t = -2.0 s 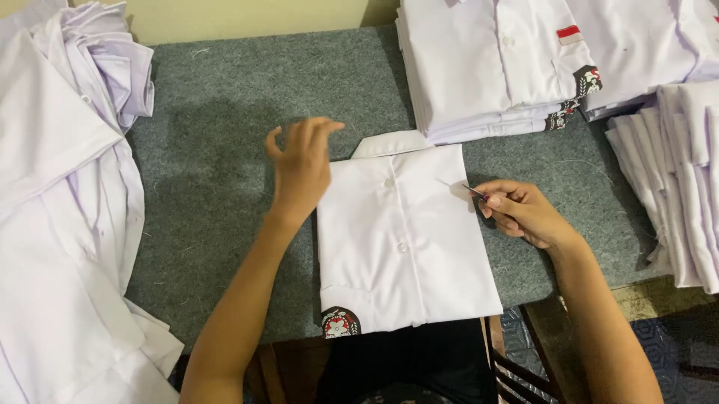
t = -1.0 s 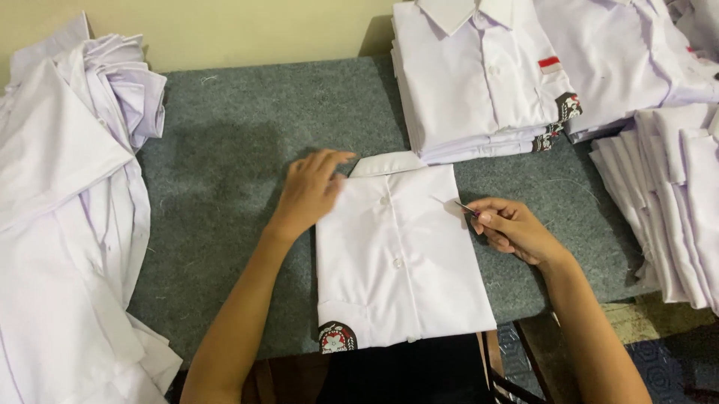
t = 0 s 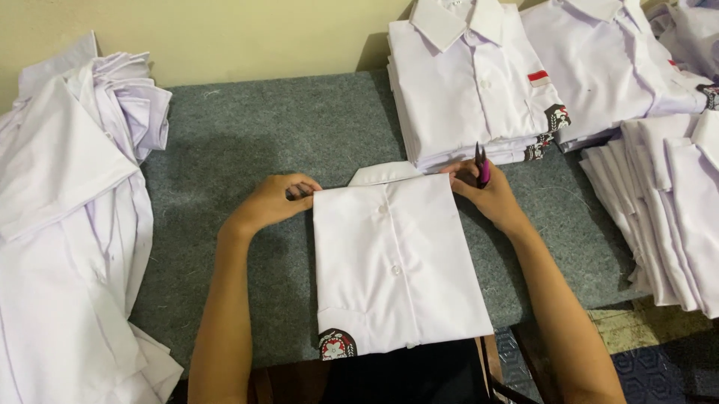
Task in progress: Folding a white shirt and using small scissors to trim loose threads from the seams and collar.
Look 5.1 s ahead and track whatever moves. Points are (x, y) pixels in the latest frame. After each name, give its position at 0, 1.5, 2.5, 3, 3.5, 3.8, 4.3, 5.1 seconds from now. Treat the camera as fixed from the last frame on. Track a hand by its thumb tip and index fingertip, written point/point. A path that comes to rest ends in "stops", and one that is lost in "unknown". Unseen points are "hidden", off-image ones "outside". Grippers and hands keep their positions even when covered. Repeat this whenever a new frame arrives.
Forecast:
black and pink thread snips: (483, 171) (488, 163) (486, 196) (503, 215) (528, 218) (475, 295) (495, 297) (495, 326)
left hand: (314, 200)/(317, 191) (319, 171)/(327, 177) (437, 216)/(447, 185) (440, 216)/(452, 185) (445, 209)/(459, 189) (422, 223)/(441, 197) (422, 223)/(442, 199) (411, 210)/(427, 189)
right hand: (445, 183)/(469, 179) (459, 167)/(480, 171) (448, 216)/(478, 211) (468, 230)/(491, 225) (500, 220)/(515, 231) (446, 288)/(454, 291) (460, 296)/(483, 306) (459, 323)/(490, 336)

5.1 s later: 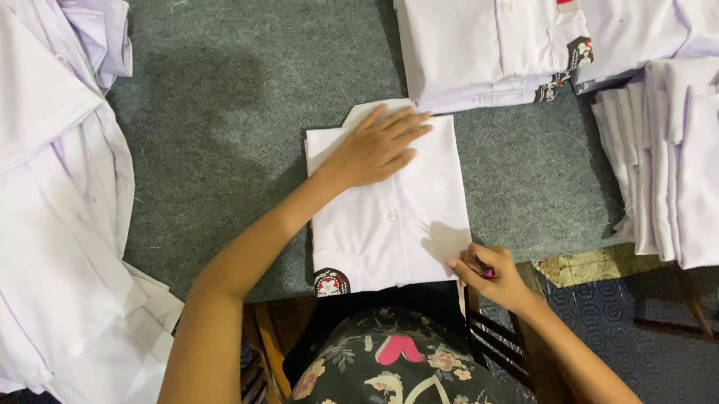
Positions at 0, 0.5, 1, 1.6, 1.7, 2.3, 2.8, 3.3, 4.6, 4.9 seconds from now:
black and pink thread snips: (485, 269) (441, 226) (437, 242) (470, 200) (492, 179) (512, 150) stops
left hand: (412, 153)/(430, 130) (371, 230)/(380, 192) (317, 210)/(316, 172) (328, 171)/(322, 131) (310, 161)/(301, 128) (337, 177)/(352, 163) (405, 188)/(391, 178) (404, 186)/(394, 173) (317, 165)/(312, 125) (336, 182)/(328, 143)
right hand: (451, 265)/(479, 277) (411, 223)/(432, 228) (426, 236)/(435, 238) (459, 186)/(451, 185) (474, 168)/(474, 170) (446, 202)/(439, 197) (403, 234)/(399, 245) (413, 256)/(397, 254) (417, 157)/(418, 125) (425, 156)/(434, 121)

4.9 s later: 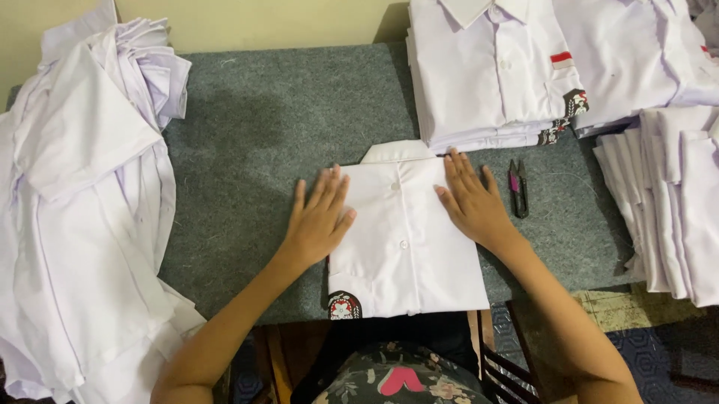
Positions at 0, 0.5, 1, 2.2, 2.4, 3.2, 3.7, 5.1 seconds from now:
left hand: (353, 212)/(348, 177) (346, 230)/(336, 195) (341, 219)/(328, 190) (342, 220)/(330, 190) (341, 220)/(329, 191) (340, 220)/(329, 191) (341, 220)/(329, 191) (351, 211)/(346, 193)
right hand: (436, 190)/(444, 160) (447, 220)/(445, 190) (441, 213)/(438, 180) (436, 234)/(457, 194) (423, 244)/(435, 204) (425, 244)/(429, 209) (432, 206)/(477, 164) (399, 254)/(420, 203)

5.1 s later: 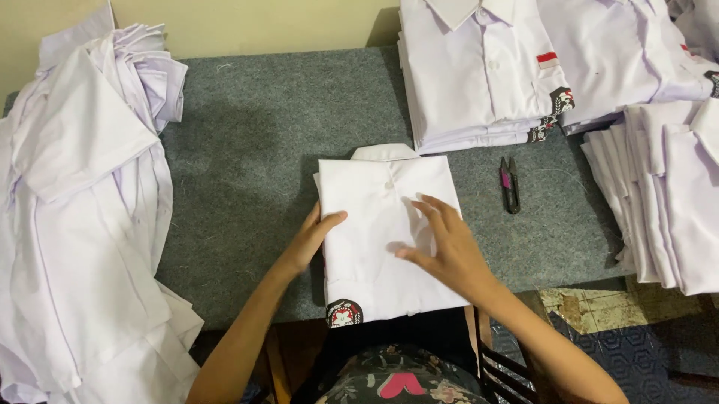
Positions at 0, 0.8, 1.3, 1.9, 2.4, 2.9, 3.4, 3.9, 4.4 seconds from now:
white collared shirt with badge: (391, 238) (353, 229) (277, 238) (398, 235) (391, 234) (391, 226) stops
left hand: (347, 211)/(341, 195) (315, 169)/(315, 153) (278, 187)/(245, 143) (469, 190)/(451, 164) (334, 166)/(320, 159) (323, 161)/(322, 158) stops
right hand: (394, 252)/(414, 201) (365, 319)/(345, 275) (412, 233)/(405, 209) (488, 190)/(448, 195) (451, 174)/(456, 163) (443, 175)/(465, 145) (477, 210)/(476, 184) (490, 209)/(489, 193) (439, 173)/(449, 154)

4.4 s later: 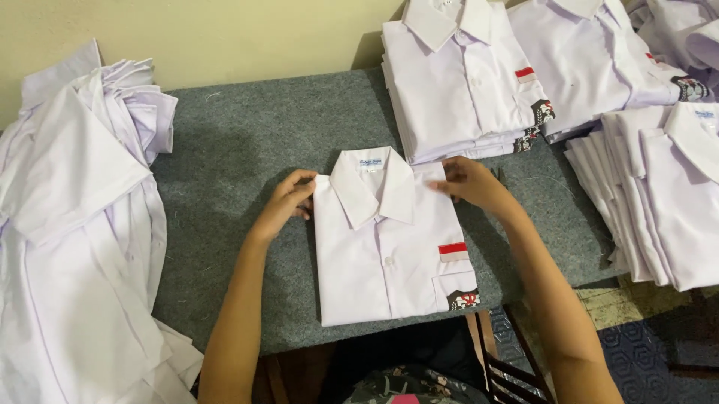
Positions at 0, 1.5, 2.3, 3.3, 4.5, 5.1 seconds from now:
left hand: (313, 184)/(317, 177) (317, 178)/(315, 175) (333, 194)/(314, 184) (350, 197)/(361, 180) (385, 232)/(398, 201) (332, 312)/(341, 318)
right hand: (433, 188)/(440, 169) (462, 156)/(477, 146) (371, 254)/(378, 212) (332, 309)/(321, 279) (445, 258)/(435, 239) (470, 211)/(462, 202)

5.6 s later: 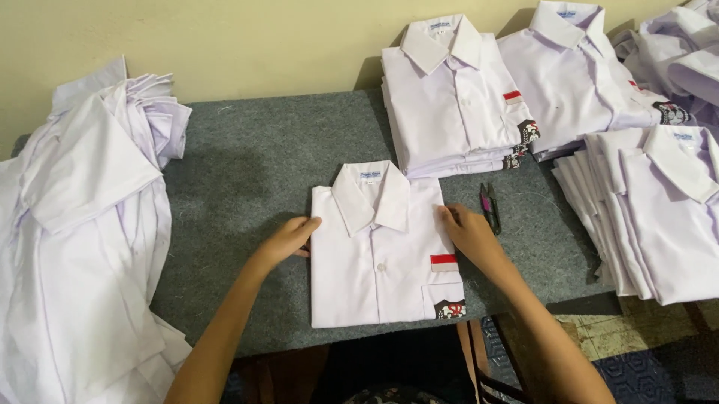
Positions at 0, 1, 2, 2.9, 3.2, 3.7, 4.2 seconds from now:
white collared shirt with badge: (383, 250) (410, 221) (452, 92) (453, 104) stops
left hand: (323, 216)/(320, 225) (347, 169)/(344, 158) (394, 52)/(400, 64) (456, 51)/(426, 35) (458, 57)/(427, 40) (457, 54)/(425, 45) (404, 134)/(393, 116)
right hand: (440, 210)/(445, 214) (468, 163)/(456, 176) (498, 37)/(517, 55) (468, 32)/(460, 27) (470, 37)/(461, 31) (467, 38)/(457, 36) (440, 108)/(440, 86)

